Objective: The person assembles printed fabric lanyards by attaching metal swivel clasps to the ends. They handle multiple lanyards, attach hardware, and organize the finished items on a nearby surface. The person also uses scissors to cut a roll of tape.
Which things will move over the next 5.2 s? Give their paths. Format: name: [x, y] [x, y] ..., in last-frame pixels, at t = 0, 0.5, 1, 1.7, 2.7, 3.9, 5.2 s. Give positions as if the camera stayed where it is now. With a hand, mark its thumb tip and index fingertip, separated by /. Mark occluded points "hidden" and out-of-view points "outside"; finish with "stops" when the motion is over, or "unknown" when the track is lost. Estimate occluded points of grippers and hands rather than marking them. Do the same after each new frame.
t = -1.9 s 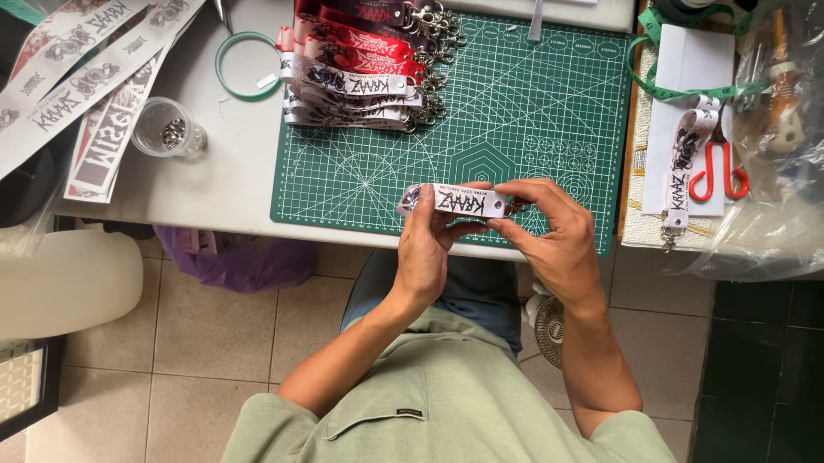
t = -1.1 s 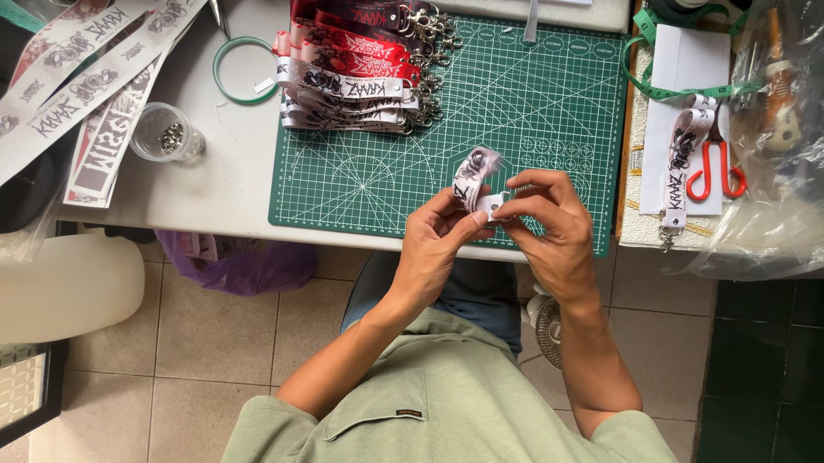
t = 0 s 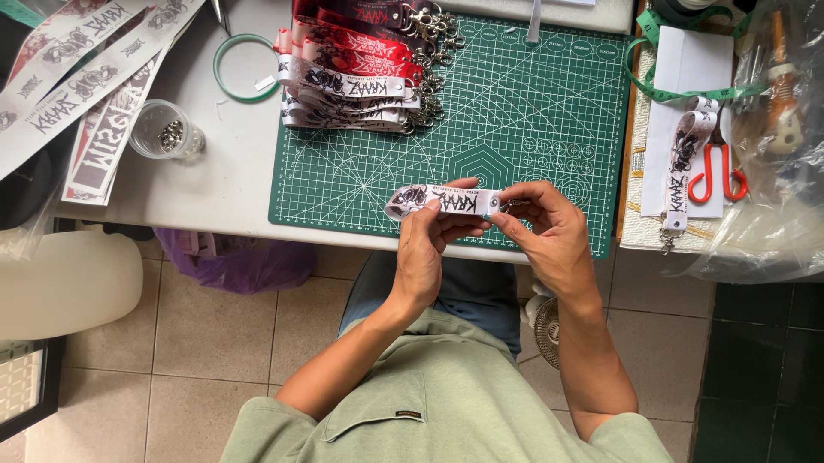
white printed lanyard with metal clasp: [448, 201] [446, 200] [433, 236] [369, 139] [375, 124] stops
white printed lanyard with metal clasp: [681, 162] [681, 162] [681, 162] [681, 162] [733, 219] [510, 239] [501, 237]
left hand: [430, 199]/[472, 184] [429, 198]/[471, 174] [400, 238]/[410, 224] [320, 115]/[304, 86] [376, 159]/[364, 141] [475, 219]/[500, 210] [477, 217]/[499, 211]
right hand: [494, 220]/[503, 198] [495, 215]/[502, 192] [497, 248]/[492, 237] [417, 161]/[412, 144] [698, 263]/[731, 250] [548, 259]/[552, 230] [533, 259]/[526, 239]

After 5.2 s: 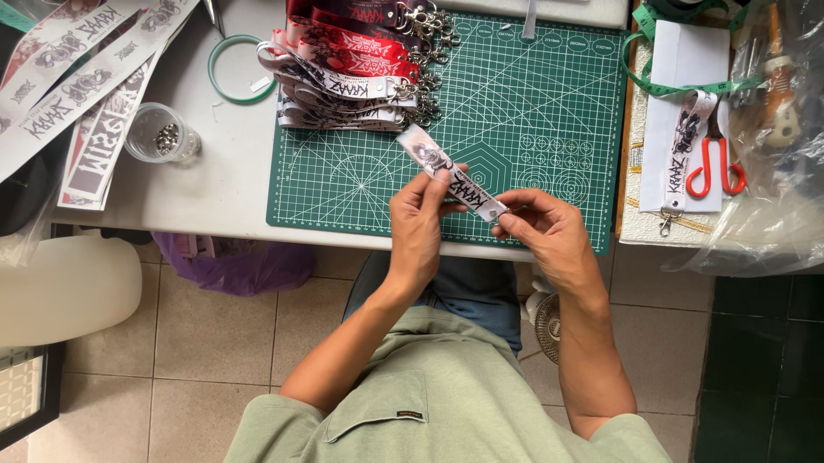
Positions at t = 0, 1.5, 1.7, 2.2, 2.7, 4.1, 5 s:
white printed lanyard with metal clasp: [453, 177] [453, 184] [453, 183] [459, 183] [454, 177] [282, 60] [340, 74]
left hand: [442, 173]/[465, 169] [436, 188]/[443, 164] [436, 188]/[445, 160] [422, 171]/[439, 190] [420, 168]/[436, 186] [285, 68]/[254, 42] [394, 163]/[402, 154]
right hand: [503, 219]/[497, 200] [516, 202]/[524, 199] [520, 200]/[527, 193] [529, 200]/[528, 180] [525, 204]/[526, 190] [457, 133]/[460, 110] [667, 202]/[708, 189]

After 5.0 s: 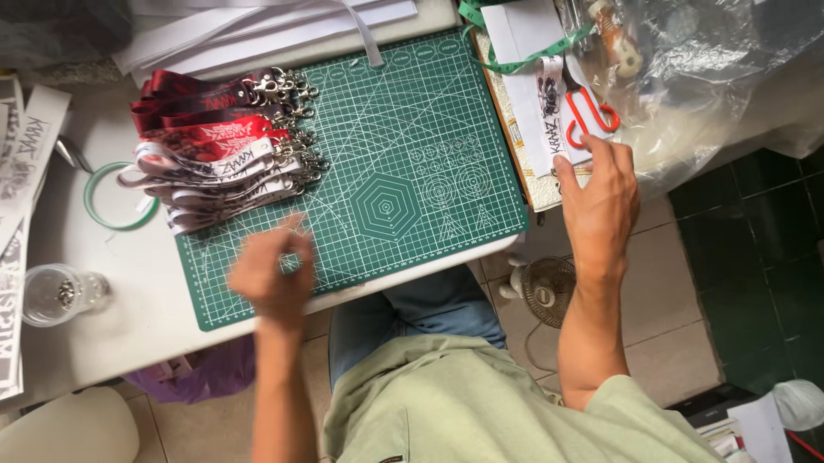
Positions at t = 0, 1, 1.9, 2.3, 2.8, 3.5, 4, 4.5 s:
white printed lanyard with metal clasp: [552, 113] [405, 222] [366, 233] [367, 239] [368, 236] [367, 235] [394, 218] [390, 213]
left hand: [299, 229]/[300, 220] [408, 238]/[418, 234] [344, 229]/[356, 218] [348, 232]/[359, 222] [348, 232]/[359, 219] [348, 232]/[359, 222] [401, 238]/[402, 224] [400, 241]/[395, 220]
right hand: [558, 163]/[585, 139] [431, 226]/[426, 209] [432, 234]/[420, 224] [416, 245]/[413, 246] [417, 240]/[413, 234] [422, 235]/[417, 230] [416, 243]/[412, 230] [414, 251]/[412, 219]

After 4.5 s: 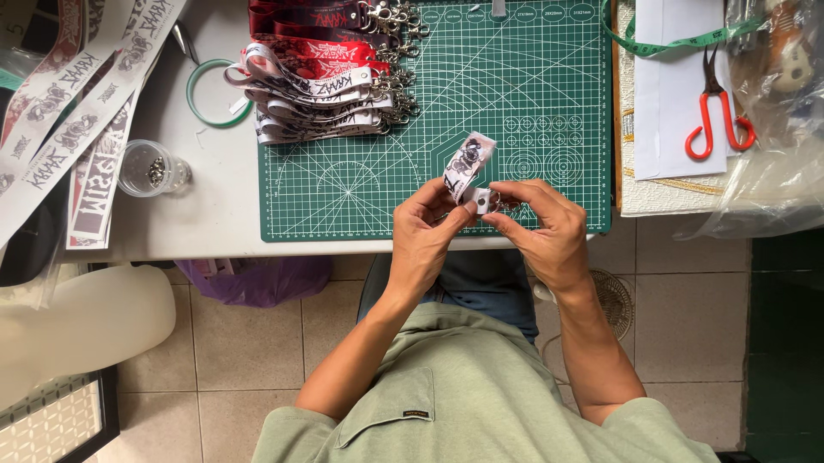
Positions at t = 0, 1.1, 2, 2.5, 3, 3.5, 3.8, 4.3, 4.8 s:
white printed lanyard with metal clasp: [469, 174] [437, 192] [308, 67] [321, 67] stops
left hand: [471, 205]/[471, 182] [398, 173]/[437, 167] [270, 78]/[225, 47] [327, 108]/[302, 68] [308, 87]/[292, 62] [280, 101]/[271, 75] [269, 90]/[262, 69] [274, 97]/[272, 75] [265, 90]/[236, 59]
right hand: [483, 219]/[491, 185] [494, 209]/[500, 190] [372, 79]/[378, 59] [355, 134]/[353, 63] [360, 127]/[351, 54] [360, 129]/[349, 51] [358, 130]/[347, 52] [355, 131]/[347, 53] [423, 48]/[425, 9]

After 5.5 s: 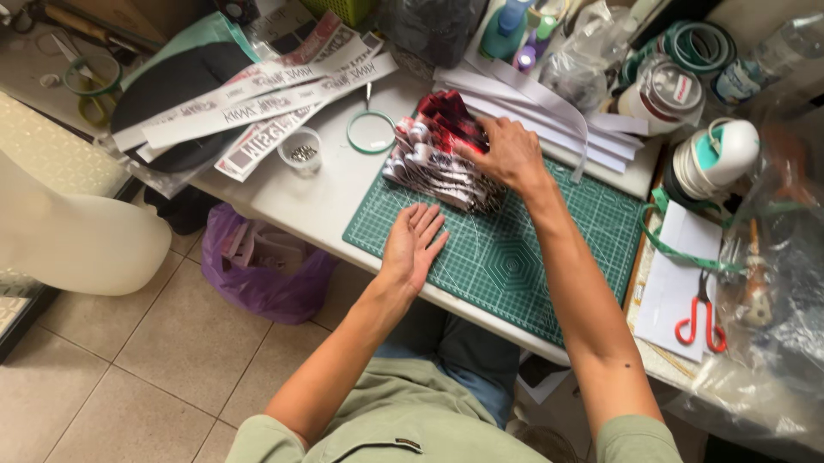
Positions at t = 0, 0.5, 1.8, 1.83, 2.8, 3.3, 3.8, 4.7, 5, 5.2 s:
bunch of red and white lanyards: [447, 152] [436, 159] [420, 199] [421, 201] [554, 248] [618, 172] [727, 141] outside outside outside
left hand: [411, 208]/[423, 205] [391, 190]/[403, 189] [406, 203]/[422, 198] [407, 203]/[424, 197] [401, 256]/[421, 244] [452, 226]/[454, 207] [446, 233]/[449, 213] [463, 233]/[465, 205] [486, 210]/[486, 190] [557, 252]/[556, 238]
right hand: [457, 148]/[482, 119] [449, 162]/[472, 155] [414, 217]/[422, 194] [414, 217]/[421, 194] [554, 226]/[534, 209] [638, 189]/[618, 181] [743, 164]/[717, 151] outside outside outside

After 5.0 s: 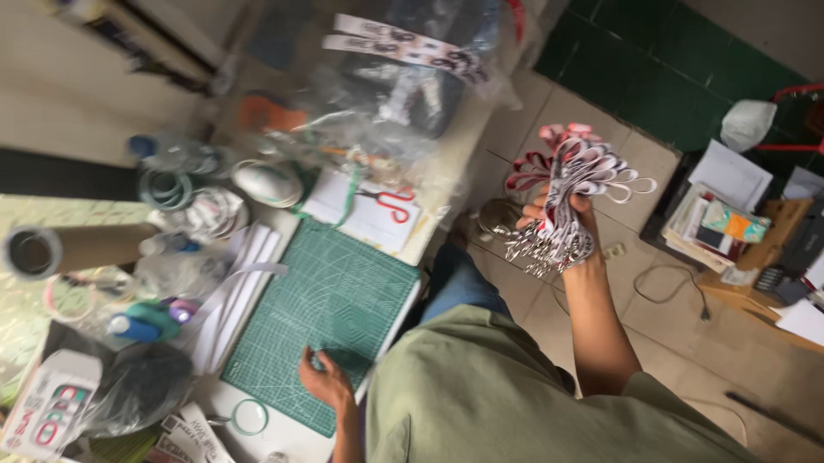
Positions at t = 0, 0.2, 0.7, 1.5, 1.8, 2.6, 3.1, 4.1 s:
bunch of red and white lanyards: [564, 195] [643, 174] [725, 184] [745, 223] [764, 151] outside outside outside
left hand: [319, 342]/[303, 338] [349, 302]/[339, 294] [484, 218]/[480, 210] [595, 158]/[594, 147] [656, 127]/[654, 128] outside outside outside
right hand: [577, 201]/[561, 194] [656, 181]/[633, 173] [741, 192]/[710, 184] [768, 226]/[737, 216] [786, 146]/[758, 112] outside outside outside

